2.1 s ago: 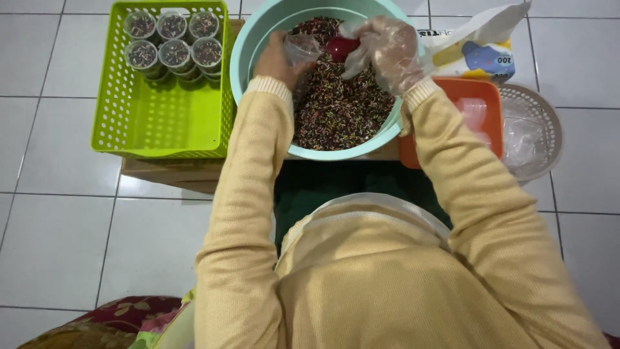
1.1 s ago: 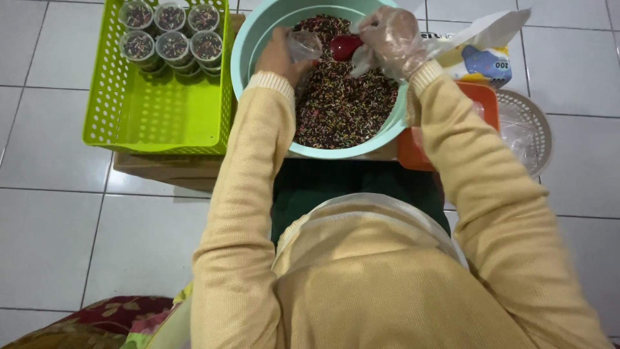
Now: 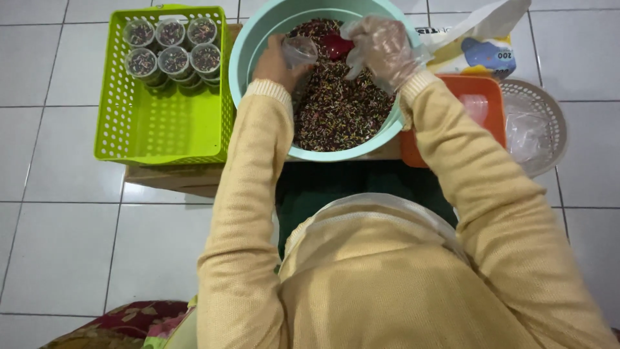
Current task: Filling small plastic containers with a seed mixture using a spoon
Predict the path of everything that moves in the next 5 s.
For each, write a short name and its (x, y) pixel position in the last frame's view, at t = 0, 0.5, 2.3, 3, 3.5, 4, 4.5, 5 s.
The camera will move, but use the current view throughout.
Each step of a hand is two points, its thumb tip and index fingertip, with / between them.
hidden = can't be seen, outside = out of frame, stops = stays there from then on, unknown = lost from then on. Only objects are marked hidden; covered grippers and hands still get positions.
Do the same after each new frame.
red plastic spoon: (335, 46) (321, 22) (334, 35) (328, 21) (333, 33) (342, 39) (326, 20) (336, 47)
right hand: (358, 32)/(348, 38) (353, 19)/(343, 18) (400, 30)/(359, 19) (357, 19)/(346, 18) (369, 20)/(360, 27) (358, 23)/(350, 29) (401, 58)/(374, 32) (382, 45)/(360, 32)

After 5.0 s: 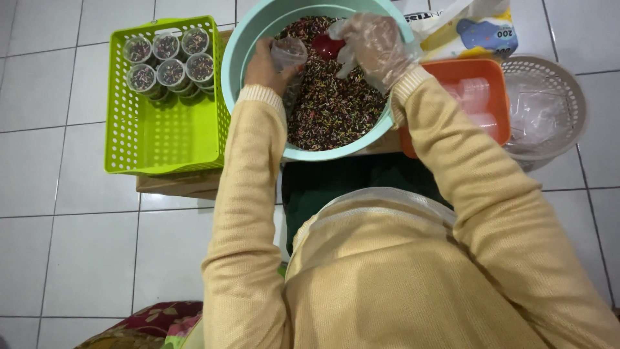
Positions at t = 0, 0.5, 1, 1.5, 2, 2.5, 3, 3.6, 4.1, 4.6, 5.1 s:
red plastic spoon: (326, 46) (313, 18) (325, 36) (329, 37) (310, 24) (325, 50) (313, 20) (319, 23) (326, 49) (304, 20) (330, 46)
right hand: (372, 39)/(349, 28) (345, 18)/(332, 15) (373, 36)/(357, 20) (383, 38)/(354, 22) (376, 32)/(344, 13) (403, 43)/(352, 30) (361, 31)/(343, 19) (380, 15)/(355, 13) (396, 38)/(362, 33) (395, 48)/(352, 27) (345, 29)/(341, 35)

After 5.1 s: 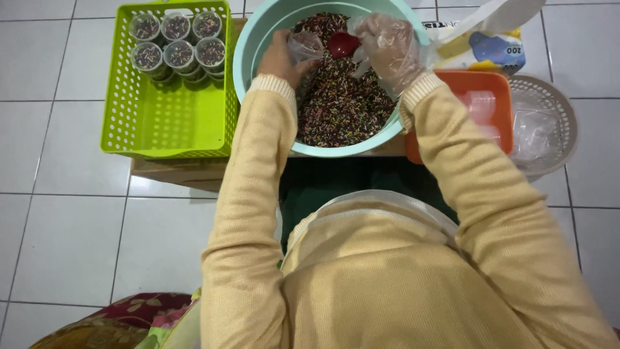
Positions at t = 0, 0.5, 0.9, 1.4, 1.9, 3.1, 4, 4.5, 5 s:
red plastic spoon: (343, 44) (340, 25) (333, 24) (342, 45) (333, 29) (339, 49) (337, 51) stops
right hand: (360, 28)/(355, 34) (368, 18)/(360, 20) (363, 19)/(352, 18) (366, 34)/(355, 30) (373, 25)/(355, 21) (374, 24)/(360, 30) (361, 31)/(353, 31) stops

